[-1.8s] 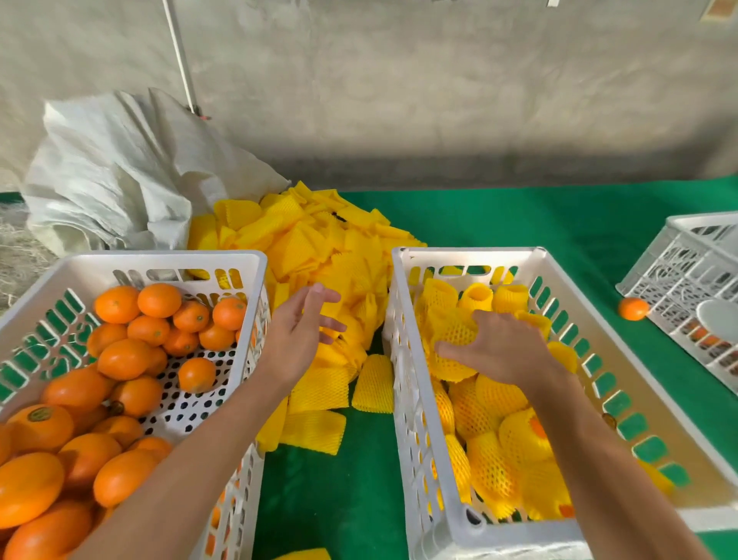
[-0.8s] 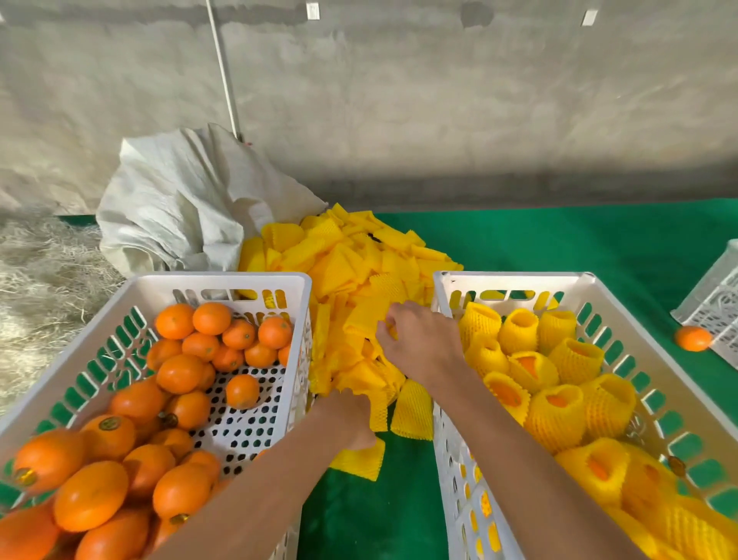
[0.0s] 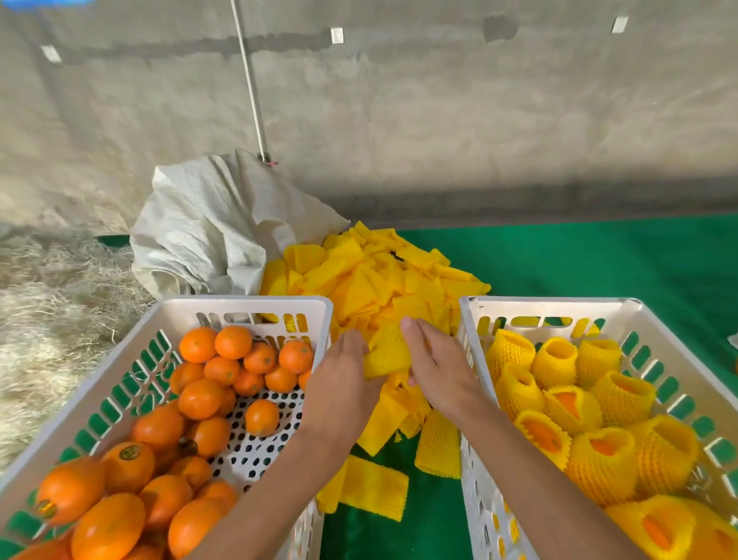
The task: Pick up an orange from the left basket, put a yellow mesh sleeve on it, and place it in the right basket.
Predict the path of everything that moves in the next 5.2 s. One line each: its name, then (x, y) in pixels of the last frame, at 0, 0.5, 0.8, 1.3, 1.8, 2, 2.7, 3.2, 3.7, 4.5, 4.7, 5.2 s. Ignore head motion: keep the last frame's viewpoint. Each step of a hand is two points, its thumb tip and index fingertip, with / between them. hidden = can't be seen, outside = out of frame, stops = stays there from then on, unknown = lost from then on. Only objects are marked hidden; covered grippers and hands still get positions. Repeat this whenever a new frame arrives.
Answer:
orange: (262, 417) (265, 417) (266, 417) (319, 309) (375, 339) (369, 337) (379, 344) (369, 353) (373, 353) (379, 334) (380, 339) (371, 331)
yellow mesh sleeve: (389, 350) (389, 333) (384, 347) (379, 354) (379, 368) (378, 366) (397, 370) (388, 341) (401, 363) (395, 359) (395, 360) (383, 350)
left hand: (383, 373)/(365, 356) (327, 345)/(311, 338) (271, 432)/(272, 395) (344, 305)/(329, 293) (372, 323)/(386, 322) (370, 325)/(385, 325) (396, 350)/(373, 321) (401, 364)/(356, 337) (399, 360)/(369, 326) (394, 343)/(371, 333) (401, 344)/(370, 329) (378, 326)/(378, 321)
right hand: (409, 319)/(399, 345) (415, 323)/(413, 312) (408, 331)/(408, 318) (397, 341)/(399, 338) (387, 346)/(386, 343) (393, 338)/(391, 337) (412, 322)/(407, 322) (399, 340)/(395, 326) (402, 352)/(401, 348) (410, 341)/(400, 337) (417, 352)/(411, 345) (404, 326)/(396, 330)

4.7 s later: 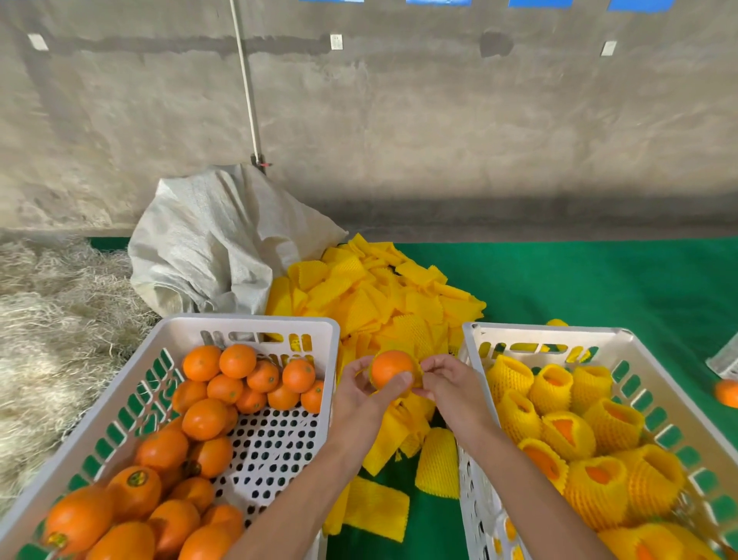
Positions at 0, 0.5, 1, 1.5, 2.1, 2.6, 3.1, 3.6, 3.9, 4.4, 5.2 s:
orange: (393, 371) (385, 363) (380, 377) (382, 370) (374, 367) (463, 354) (574, 494) (570, 527) (564, 531) hidden hidden
yellow mesh sleeve: (405, 389) (394, 380) (384, 364) (383, 356) (377, 364) (458, 361) (574, 506) (573, 540) (563, 542) outside outside
yellow mesh sleeve: (376, 508) (376, 508) (376, 508) (376, 508) (376, 508) (376, 508) (376, 508) (376, 508) (376, 508) (381, 511) (414, 493)
left hand: (413, 375)/(379, 355) (390, 357)/(388, 350) (407, 371)/(367, 359) (398, 374)/(390, 367) (388, 362)/(372, 345) (363, 349)/(386, 354) (372, 359)/(380, 365) (373, 365)/(384, 376) (383, 373)/(389, 386) (387, 493)/(390, 466) (414, 483)/(405, 476)
right hand: (424, 378)/(418, 371) (414, 355)/(404, 357) (412, 357)/(409, 349) (406, 368)/(403, 347) (385, 412)/(394, 342) (430, 363)/(464, 326) (544, 501)/(586, 444) (543, 552)/(558, 486) outside/(551, 494) (525, 480)/(548, 471) (501, 463)/(504, 456)

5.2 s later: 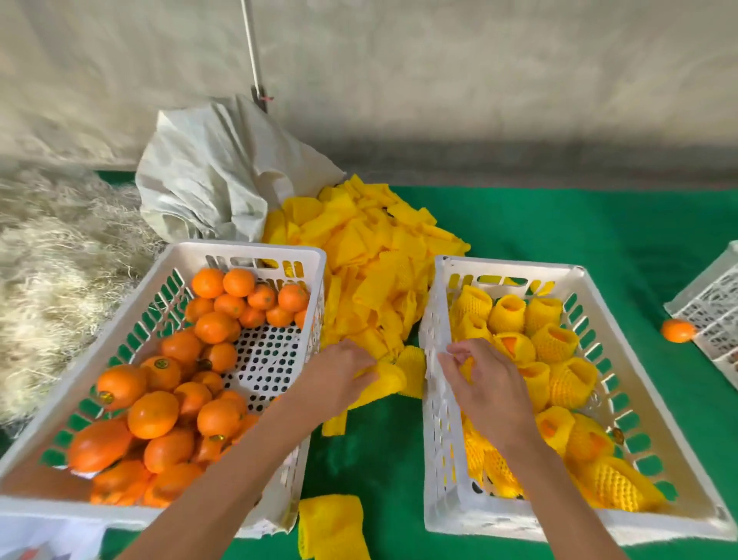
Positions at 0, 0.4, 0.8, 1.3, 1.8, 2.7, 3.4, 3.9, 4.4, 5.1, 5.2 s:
orange: hidden hidden (213, 420) (223, 366) (291, 412) (275, 417) (278, 429) (294, 399) (302, 386) (300, 390) (309, 397)
yellow mesh sleeve: (378, 383) (310, 361) (279, 365) (346, 350) (354, 388) (315, 378) (319, 381) (321, 369) (307, 350) (311, 364) (318, 367)
left hand: (376, 372)/(371, 370) (298, 354)/(314, 329) (219, 431)/(227, 408) (259, 357)/(263, 342) (295, 380)/(321, 379) (296, 374)/(300, 351) (314, 387)/(319, 363) (307, 395)/(307, 368) (314, 374)/(299, 350) (338, 379)/(317, 338) (346, 393)/(334, 344)
right hand: (441, 357)/(445, 353) (318, 353)/(303, 347) (302, 351)/(284, 359) (332, 344)/(341, 347) (331, 405)/(318, 388) (324, 384)/(322, 372) (327, 379)/(336, 377) (346, 378)/(336, 356) (337, 386)/(346, 340) (352, 378)/(353, 347) (367, 376)/(358, 345)

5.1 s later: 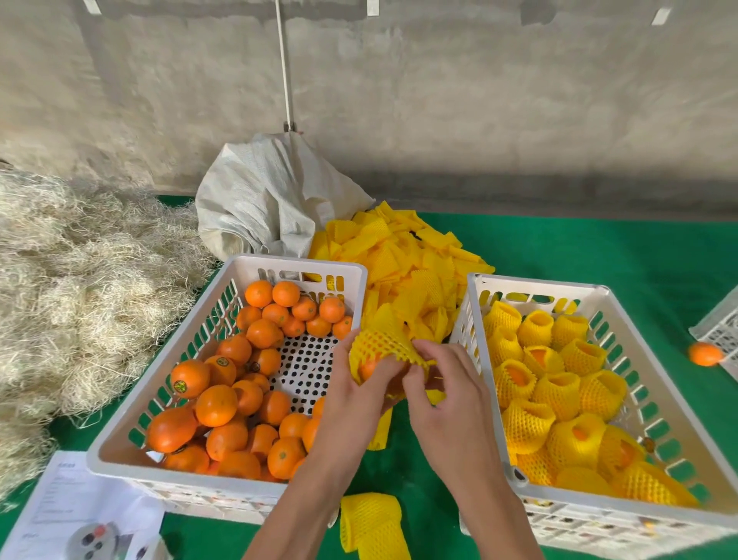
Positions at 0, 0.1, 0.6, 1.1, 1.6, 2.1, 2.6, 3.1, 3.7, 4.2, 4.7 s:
orange: (382, 364) (389, 370) (383, 360) (405, 366) (585, 382) (556, 414) (570, 417) (537, 470) stops
yellow mesh sleeve: (384, 348) (390, 351) (381, 344) (406, 357) (586, 386) (555, 409) (570, 417) (537, 470) stops
orange: (317, 434) (317, 434) (317, 434) (317, 434) (317, 434) (317, 434) (317, 434) (317, 434) (319, 434) (298, 356) (406, 369)
yellow mesh sleeve: (381, 430) (381, 430) (381, 430) (381, 430) (381, 430) (381, 430) (381, 430) (381, 430) (376, 415) (388, 388) (440, 379)
left hand: (404, 363)/(379, 333) (412, 374)/(395, 337) (389, 358)/(369, 326) (417, 360)/(393, 353) (573, 373)/(541, 404) (541, 449)/(538, 465) (541, 410)/(537, 410) (329, 349)/(329, 355) (327, 445)/(333, 408) (312, 351)/(279, 330) (395, 349)/(415, 356)
right hand: (414, 364)/(413, 339) (425, 364)/(416, 338) (405, 368)/(411, 332) (422, 382)/(429, 337) (535, 409)/(574, 357) (528, 466)/(534, 426) (542, 425)/(539, 413) (389, 381)/(388, 377) (357, 439)/(362, 406) (389, 386)/(393, 387) (424, 385)/(430, 371)

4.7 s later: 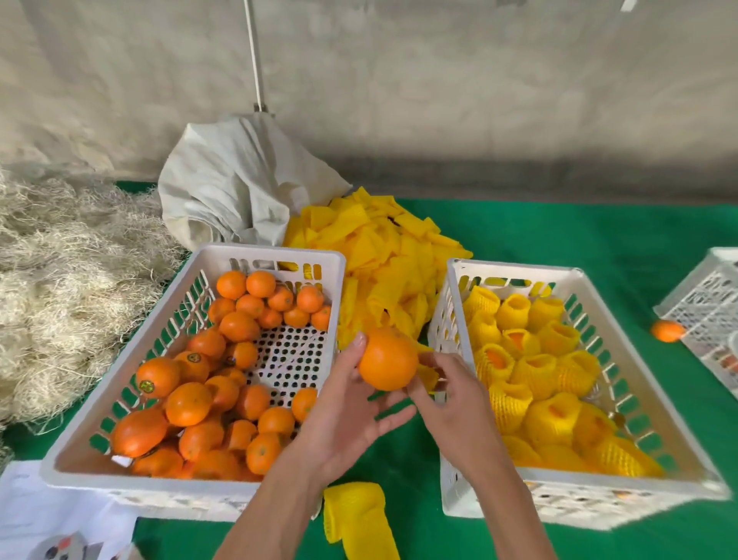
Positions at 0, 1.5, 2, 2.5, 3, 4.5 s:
orange: (387, 359) (377, 404) (367, 370) (389, 374) (375, 374) (511, 404)
yellow mesh sleeve: (422, 367) (400, 380) (395, 371) (398, 357) (384, 352) (511, 404)
left hand: (375, 339)/(396, 345) (371, 381)/(380, 385) (379, 340)/(355, 377) (402, 391)/(366, 328) (390, 362)/(370, 352) (497, 347)/(499, 347)
right hand: (406, 374)/(411, 360) (409, 372)/(407, 386) (387, 390)/(394, 393) (414, 376)/(421, 349) (403, 374)/(407, 357) (496, 401)/(504, 380)

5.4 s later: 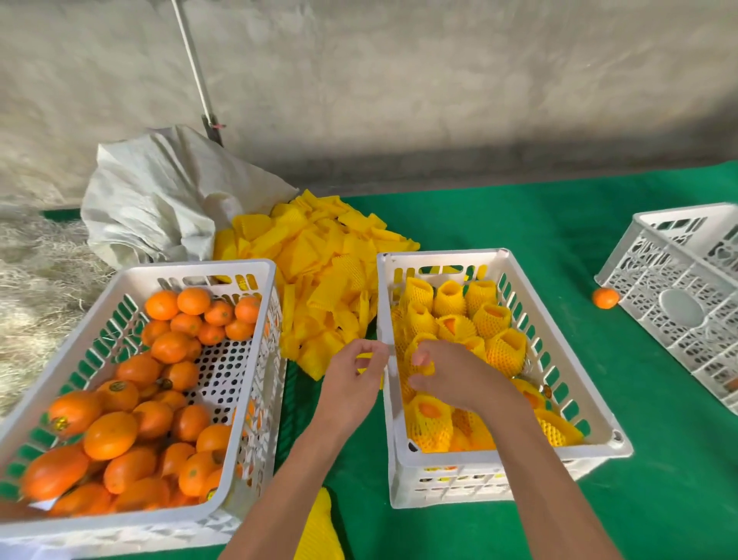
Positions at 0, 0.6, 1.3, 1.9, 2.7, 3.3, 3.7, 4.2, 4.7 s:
orange: (214, 440) (214, 440) (227, 443) (259, 349) (285, 375) (291, 383) (291, 376) (287, 381) (282, 381)
yellow mesh sleeve: (280, 516) (280, 516) (281, 466) (247, 350) (302, 373) (281, 396) (272, 373) (264, 377) (248, 366)
left hand: (385, 345)/(391, 347) (217, 468)/(214, 446) (227, 464)/(210, 440) (251, 341)/(250, 317) (284, 374)/(275, 354) (275, 377)/(295, 382) (304, 379)/(283, 372) (304, 388)/(276, 355) (287, 382)/(296, 369)
right hand: (406, 379)/(412, 364) (297, 449)/(288, 438) (296, 447)/(308, 448) (273, 367)/(285, 360) (322, 362)/(330, 363) (308, 380)/(298, 371) (309, 375)/(310, 365) (310, 372)/(315, 366) (292, 387)/(300, 358)

